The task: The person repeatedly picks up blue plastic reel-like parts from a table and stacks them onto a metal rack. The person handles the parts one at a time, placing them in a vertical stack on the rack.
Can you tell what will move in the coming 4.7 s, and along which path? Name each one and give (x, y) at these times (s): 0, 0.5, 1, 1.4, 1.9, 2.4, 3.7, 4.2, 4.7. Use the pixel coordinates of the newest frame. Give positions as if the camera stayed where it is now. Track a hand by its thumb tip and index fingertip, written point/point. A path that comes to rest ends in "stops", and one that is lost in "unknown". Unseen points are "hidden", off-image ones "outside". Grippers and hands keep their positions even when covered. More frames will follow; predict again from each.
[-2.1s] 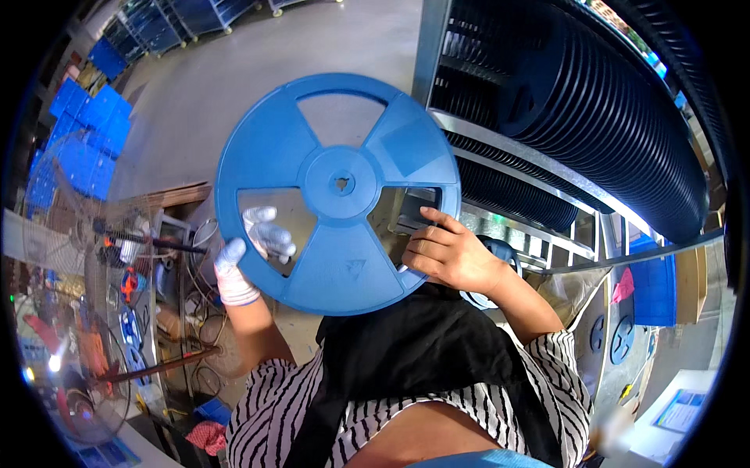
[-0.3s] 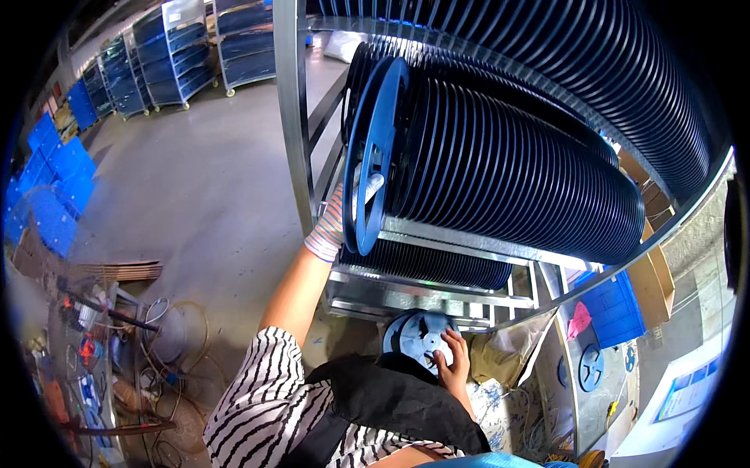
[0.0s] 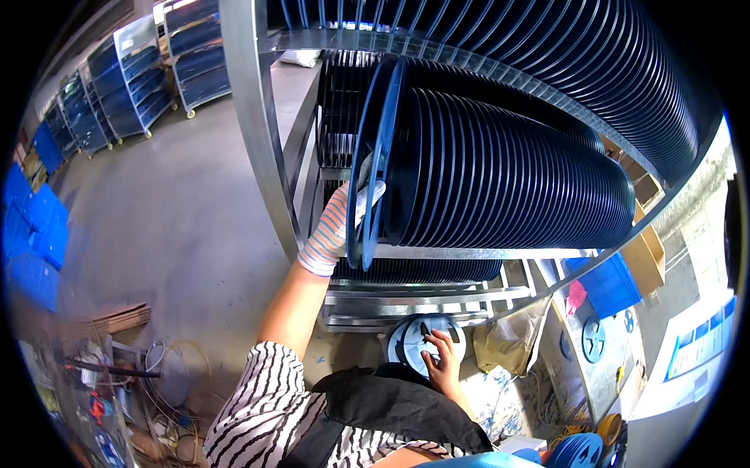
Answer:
blue plastic reel: (375, 161) (399, 168) (392, 165) hidden hidden hidden hidden hidden hidden
blue plastic reel: hidden outside outside outside outside outside (575, 462) (569, 457) (567, 456)
left hand: (385, 188)/(381, 163) (392, 192)/(383, 166) (354, 230)/(346, 207) (390, 387)/(406, 376) (464, 451)/(474, 445) (473, 461)/(479, 455) (561, 442)/(562, 448) (554, 442)/(553, 444) (545, 447)/(547, 446)
right hand: (424, 353)/(429, 339) (409, 360)/(414, 347) (406, 378)/(413, 365) (413, 418)/(422, 409) outside outside outside outside outside

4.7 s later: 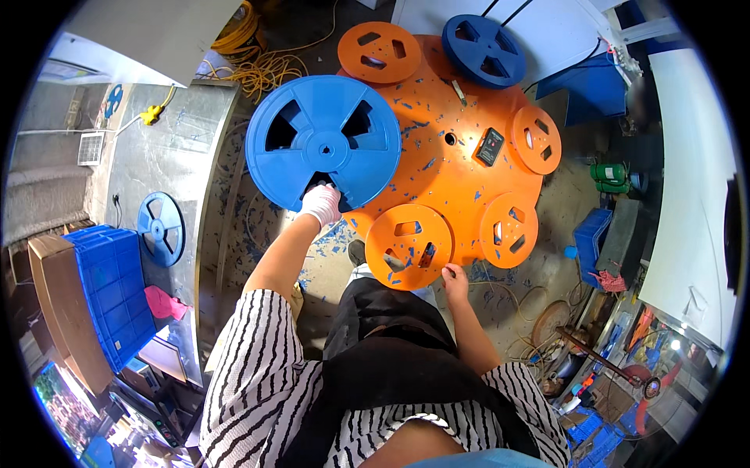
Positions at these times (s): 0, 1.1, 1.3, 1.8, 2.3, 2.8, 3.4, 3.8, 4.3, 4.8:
blue plastic reel: (325, 146) (294, 265) (325, 366) (409, 414) (411, 442) outside outside outside outside outside
stack of blue plastic reels: (323, 149) (274, 275) (335, 393) (417, 425) (417, 455) outside outside outside outside outside
left hand: (337, 214)/(330, 198) (284, 310)/(279, 287) (304, 431)/(296, 407) (396, 451)/(394, 442) outside/(415, 465) outside outside outside outside outside
right hand: (444, 268)/(445, 266) (441, 253)/(442, 247) (433, 261)/(431, 248) (424, 270)/(409, 253) (432, 312)/(416, 301) (474, 420)/(461, 434) (462, 449)/(461, 456) outside outside outside

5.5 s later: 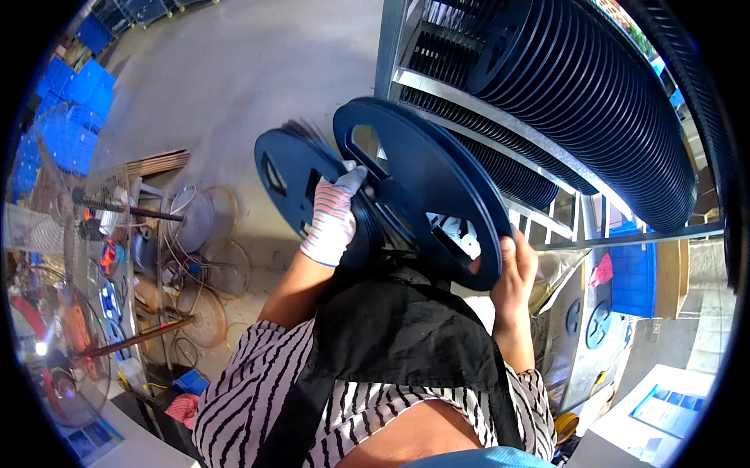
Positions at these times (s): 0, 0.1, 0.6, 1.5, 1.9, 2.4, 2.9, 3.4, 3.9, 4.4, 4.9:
blue plastic reel: (422, 193) (426, 193) (468, 179) (517, 24) (501, 26) (501, 26) hidden hidden hidden hidden hidden
stack of blue plastic reels: (314, 193) (309, 209) (299, 229) (286, 184) (284, 195) (291, 178) (281, 182) (255, 206) (261, 206) (272, 208) (271, 211)
blue plastic reel: hidden hidden hidden hidden hidden (304, 176) (309, 183) (342, 164) (346, 169) (381, 178) (447, 141)
left hand: (360, 182)/(358, 168) (348, 188)/(347, 179) (288, 209)/(290, 211) (277, 177)/(281, 174) (274, 180)/(278, 179) (268, 170)/(280, 161) (208, 209)/(234, 183) (229, 205)/(245, 182) (227, 197)/(248, 179) (235, 191)/(249, 176) (236, 192)/(246, 180)
right hand: (501, 235)/(481, 233) (519, 236)/(495, 223) (569, 236)/(547, 234) (527, 72)/(532, 67) (503, 75)/(515, 56) (343, 225)/(338, 193) (373, 262)/(367, 239) (408, 260)/(399, 236) (409, 273)/(400, 249) (505, 231)/(468, 234) (541, 211)/(524, 212)

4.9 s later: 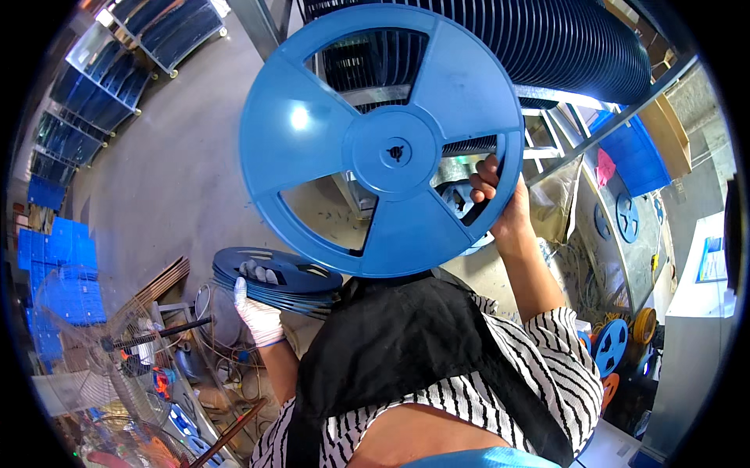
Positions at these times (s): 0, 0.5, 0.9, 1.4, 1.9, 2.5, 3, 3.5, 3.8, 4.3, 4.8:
stack of blue plastic reels: (278, 281) (276, 275) (282, 268) (281, 262) (285, 265) (257, 256) (228, 274) (231, 293) (230, 295) (235, 290) (276, 289)
blue plastic reel: (389, 145) (444, 86) (422, 11) outside (377, 15) hidden hidden hidden hidden hidden hidden
blue plastic reel: hidden hidden hidden hidden hidden (263, 250) (256, 251) (252, 251) (261, 240) (288, 226) (381, 135)
left hand: (240, 280)/(243, 265) (249, 264)/(254, 253) (275, 263)/(274, 259) (273, 262)/(272, 256) (278, 267)/(276, 260) (220, 297)/(225, 282) (214, 330)/(214, 308) (209, 331)/(208, 301) (213, 324)/(212, 296) (214, 306)/(223, 285) (234, 279)/(238, 271)
right hand: (508, 158)/(493, 169) (566, 149)/(538, 143) (493, 92)/(478, 86) (416, 39)/(418, 35) (393, 77)/(393, 51) (347, 281)/(324, 263) (363, 249)/(344, 250) (379, 259)/(347, 247) (375, 248)/(359, 245) (408, 271)/(394, 258) (511, 142)/(501, 163)

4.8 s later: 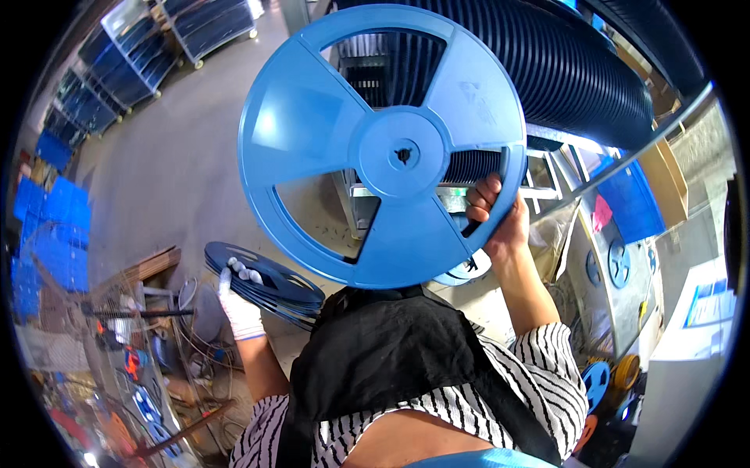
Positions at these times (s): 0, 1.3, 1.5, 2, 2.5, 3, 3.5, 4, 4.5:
stack of blue plastic reels: (265, 285) (270, 270) (267, 266) (262, 255) (266, 236) (234, 252) (236, 288) (239, 278) (261, 287)
blue plastic reel: (391, 150) (421, 74) (410, 53) (387, 36) (387, 36) hidden hidden hidden hidden
blue plastic reel: hidden hidden hidden hidden (273, 231) (258, 236) (278, 237) (296, 238) (341, 186)
left hand: (226, 268)/(231, 261) (238, 254)/(244, 248) (238, 251)/(244, 246) (242, 237)/(248, 233) (246, 243)/(251, 230) (194, 307)/(202, 272) (217, 306)/(215, 282) (224, 288)/(229, 269) (229, 280)/(239, 266)
right hand: (511, 172)/(498, 191) (487, 155)/(469, 142) (437, 128)/(439, 112) (404, 79)/(414, 53) (361, 205)/(351, 176) (342, 266)/(330, 260) (375, 273)/(357, 263) (385, 284)/(369, 262) (455, 158)/(436, 175)

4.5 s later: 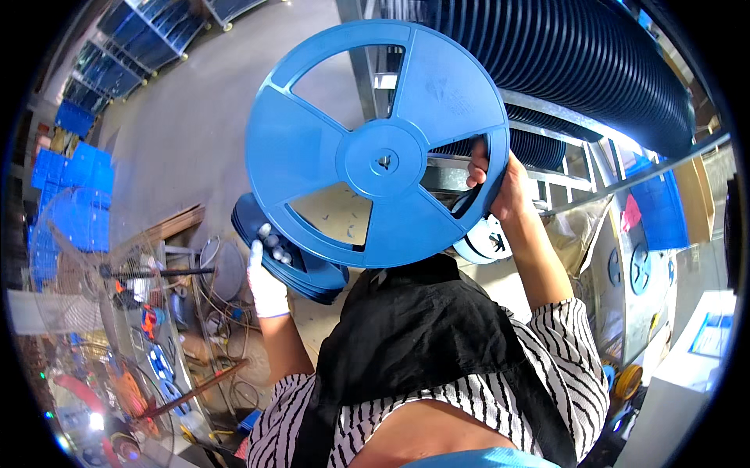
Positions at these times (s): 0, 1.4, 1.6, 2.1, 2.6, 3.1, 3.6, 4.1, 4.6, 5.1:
stack of blue plastic reels: (288, 250) (306, 234) (304, 222) (299, 204) (304, 208) (308, 208) (308, 217) (258, 205) (254, 238) (256, 221)
blue plastic reel: (381, 152) (489, 61) (459, 55) (443, 10) (429, 4) (429, 4) (429, 4) hidden hidden hidden
blue plastic reel: hidden hidden hidden hidden hidden hidden (315, 214) (295, 190) (322, 172) (336, 185)
left hand: (255, 242)/(267, 227) (284, 218)/(294, 212) (283, 208)/(294, 203) (283, 190)/(292, 186) (286, 193)/(297, 190) (290, 197)/(301, 193) (301, 213)/(304, 207) (208, 262)/(224, 227) (236, 238)/(238, 216) (236, 222)/(247, 204)
right hand: (502, 136)/(481, 151) (574, 155)/(546, 130) (510, 119)/(503, 92) (419, 51)/(448, 48) (444, 33)/(471, 8) (442, 62)/(451, 31) (383, 220)/(370, 198) (405, 219)/(386, 208) (436, 211)/(418, 205) (435, 263)/(422, 231)

